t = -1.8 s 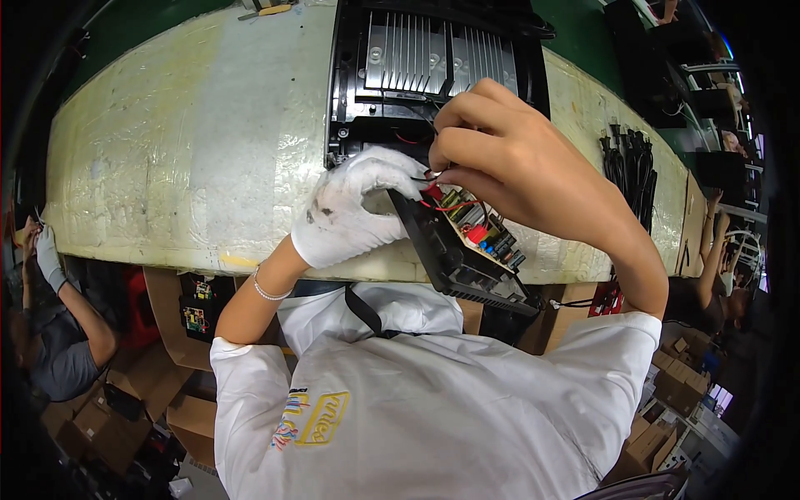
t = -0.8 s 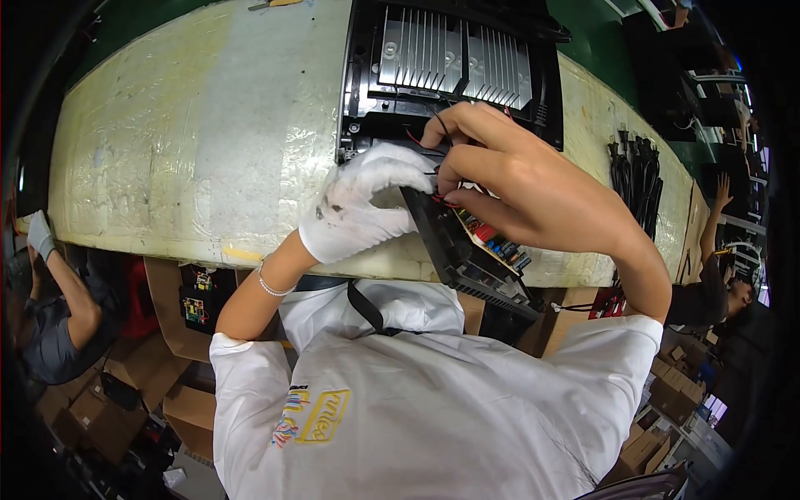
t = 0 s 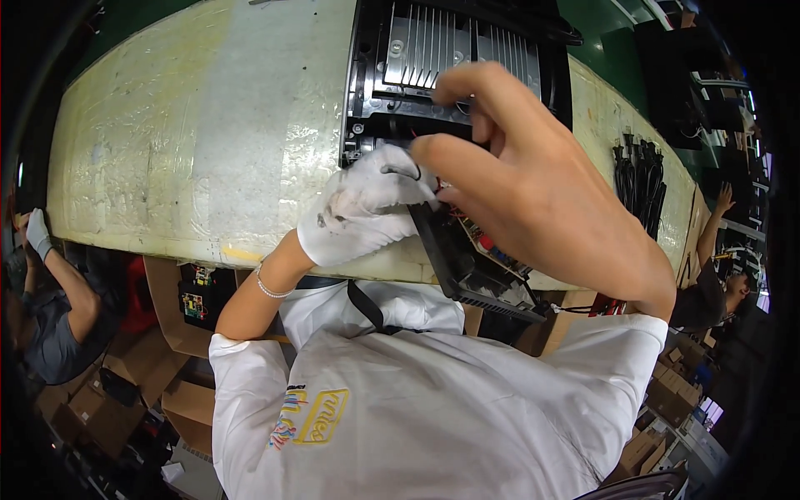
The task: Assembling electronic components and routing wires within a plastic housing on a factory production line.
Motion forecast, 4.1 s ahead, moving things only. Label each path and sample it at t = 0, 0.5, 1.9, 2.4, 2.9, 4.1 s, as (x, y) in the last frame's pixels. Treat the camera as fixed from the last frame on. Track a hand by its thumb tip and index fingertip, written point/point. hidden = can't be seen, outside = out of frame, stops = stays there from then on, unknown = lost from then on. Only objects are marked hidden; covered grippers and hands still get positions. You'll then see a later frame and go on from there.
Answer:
black plastic housing with heat sinks: (458, 72) (458, 72) (456, 110) (459, 93) outside outside
black ribbed cover with circuit board: (475, 265) (477, 259) (477, 44) (476, 38) outside outside
left hand: (416, 222)/(424, 202) (423, 226)/(422, 201) (435, 47)/outside (442, 99)/outside outside (428, 14)/outside
right hand: (474, 192)/(465, 171) (481, 194)/(469, 182) outside (501, 165)/(503, 119) (528, 8)/outside (443, 45)/(447, 25)

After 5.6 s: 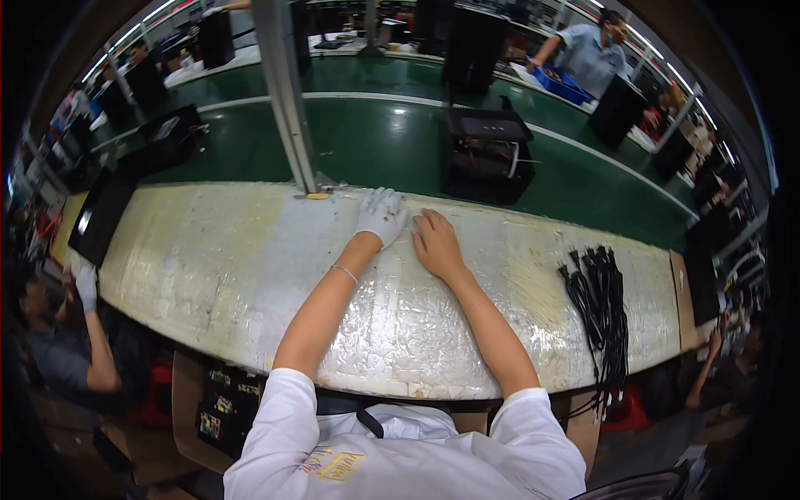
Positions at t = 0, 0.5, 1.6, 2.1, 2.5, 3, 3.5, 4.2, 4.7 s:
black plastic housing with heat sinks: hidden hidden (164, 297) (164, 297) (153, 269) (248, 331) (401, 307) (417, 260) (417, 260)
black ribbed cover with circuit board: hidden hidden (127, 265) (127, 265) (117, 244) (212, 297) (395, 250) (420, 384) (412, 380)
left hand: (406, 212)/(397, 193) (393, 210)/(390, 195) (392, 208)/(392, 190) (121, 298)/(105, 333) (137, 287)/(135, 288) (224, 381)/(206, 367) (332, 342)/(324, 307) (356, 392)/(359, 386) (357, 416)/(358, 368)
right hand: (415, 234)/(417, 217) (242, 437)/(244, 440) (198, 278)/(191, 268) (137, 339)/(131, 324) (185, 472)/(175, 452) (320, 442)/(308, 408) (458, 359)/(476, 306) (484, 371)/(478, 361) (592, 306)/(600, 305)

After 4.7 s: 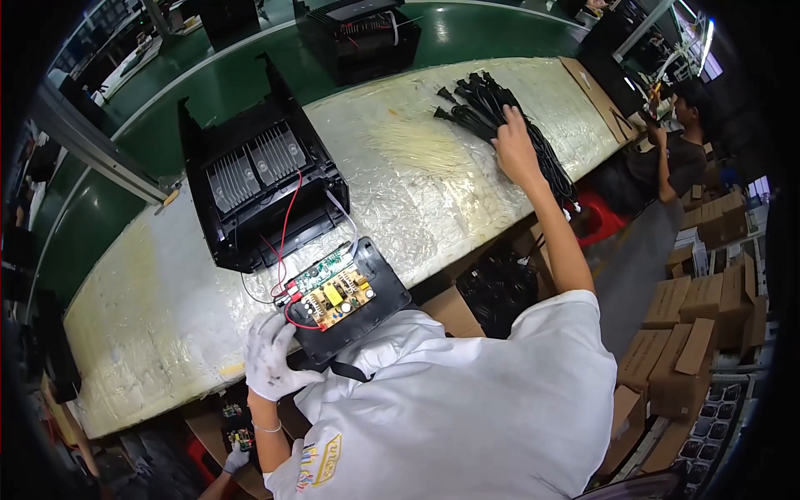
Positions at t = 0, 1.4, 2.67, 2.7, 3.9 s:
bundled black power cord: (512, 131) (281, 150) (273, 145) (304, 160) (304, 160)
small white cable tie: hidden hidden (388, 215) (400, 199) (363, 212)
left hand: (323, 367)/(291, 323) (195, 121)/(215, 123) (235, 114)/(223, 109) (234, 123)/(215, 105) (346, 227)/(355, 219)
right hand: (496, 135)/(503, 130) (358, 250)/(356, 247) (387, 219)/(386, 214) (399, 201)/(397, 196) (378, 194)/(377, 193)

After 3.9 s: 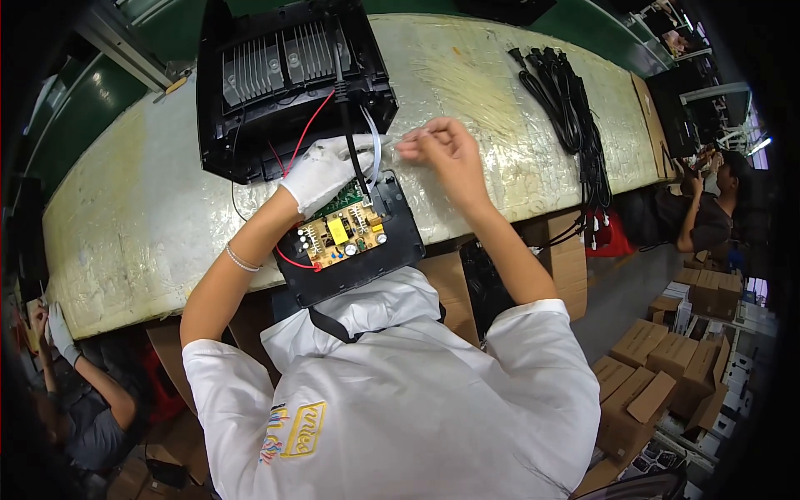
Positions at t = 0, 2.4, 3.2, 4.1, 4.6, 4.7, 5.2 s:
left hand: (374, 156)/(385, 151) (356, 181)/(381, 147) (365, 177)/(390, 151) (401, 142)/(375, 138) (403, 221)/(367, 179) (346, 293)/(340, 264) (349, 317)/(358, 308)
right hand: (422, 131)/(420, 130) (400, 156)/(398, 149) (397, 153)/(399, 148) (419, 140)/(419, 134) (425, 153)/(426, 138) (408, 157)/(397, 135) (307, 193)/(300, 193)

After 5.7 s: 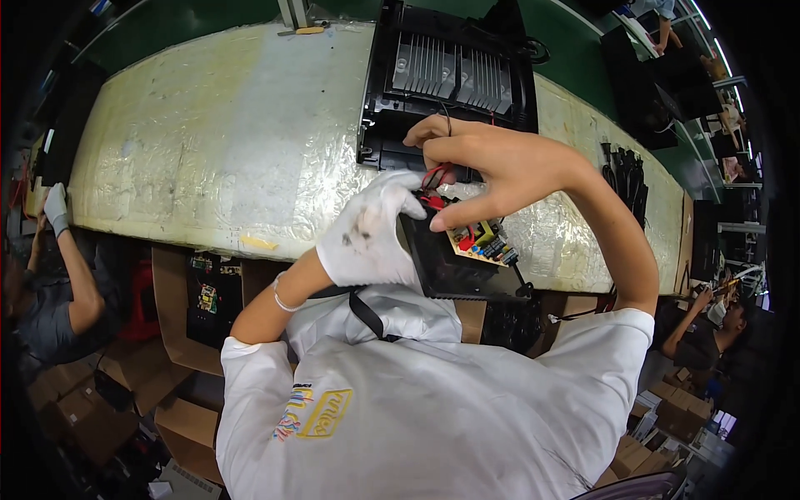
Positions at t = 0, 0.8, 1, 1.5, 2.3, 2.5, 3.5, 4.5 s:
black plastic housing with heat sinks: (450, 87) (450, 87) (450, 87) (450, 87) (450, 87) (450, 87) (446, 110) (492, 8)
black ribbed cover with circuit board: (468, 252) (467, 226) (461, 219) (462, 214) (462, 199) (458, 211) (516, 64) outside
bundled black power cord: (535, 52) (535, 52) (535, 52) (535, 52) (535, 52) (535, 52) (484, 27) hidden
left hand: (427, 266)/(421, 210) (416, 207)/(420, 185) (415, 208)/(419, 184) (414, 214)/(417, 188) (405, 207)/(414, 185) (410, 209)/(409, 175) (391, 131)/(396, 46) outside
right hand: (452, 205)/(447, 171) (469, 194)/(459, 189) (449, 155)/(445, 146) (459, 194)/(449, 181) (448, 159)/(459, 136) (484, 297)/(511, 255) (512, 21)/(526, 25) (516, 37)/(529, 19)

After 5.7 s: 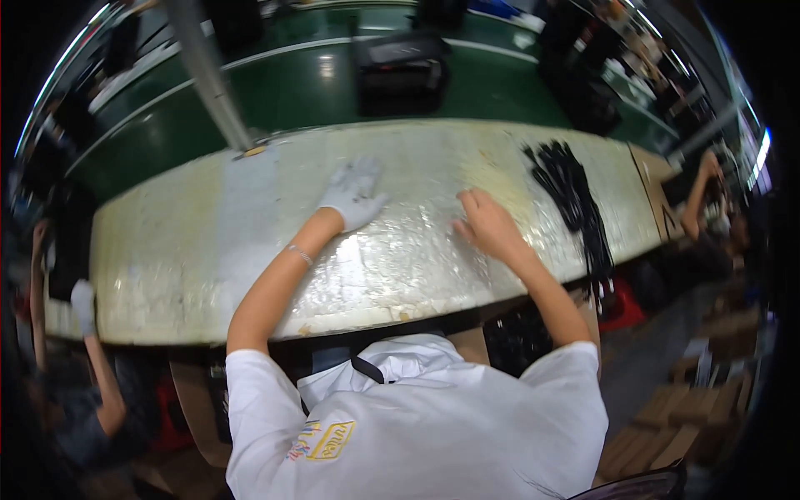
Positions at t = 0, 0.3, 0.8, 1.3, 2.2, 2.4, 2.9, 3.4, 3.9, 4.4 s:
black plastic housing with heat sinks: (70, 244) (70, 244) (70, 244) (209, 300) (351, 183) stops
black ribbed cover with circuit board: hidden (62, 268) (62, 268) (159, 275) (342, 198) (381, 330) (382, 294) (379, 299) (393, 304) (393, 304)
bundled black power cord: hidden hidden hidden hidden hidden hidden hidden (596, 215) (471, 185) (367, 165)
left hand: (385, 196)/(377, 161) (391, 220)/(380, 189) (112, 288)/(88, 286) (149, 313)/(141, 298) (284, 213)/(273, 199) (321, 382)/(311, 381) (331, 333)/(328, 326) (348, 360)/(327, 319) (456, 177)/(479, 167) (309, 44)/(324, 55)
right hand: (460, 220)/(463, 202) (385, 211)/(383, 191) (195, 239)/(183, 206) (279, 283)/(266, 267) (422, 212)/(410, 162) (455, 312)/(443, 303) (438, 293)/(424, 282) (605, 199)/(604, 196) (512, 238)/(511, 200) (430, 263)/(405, 271)

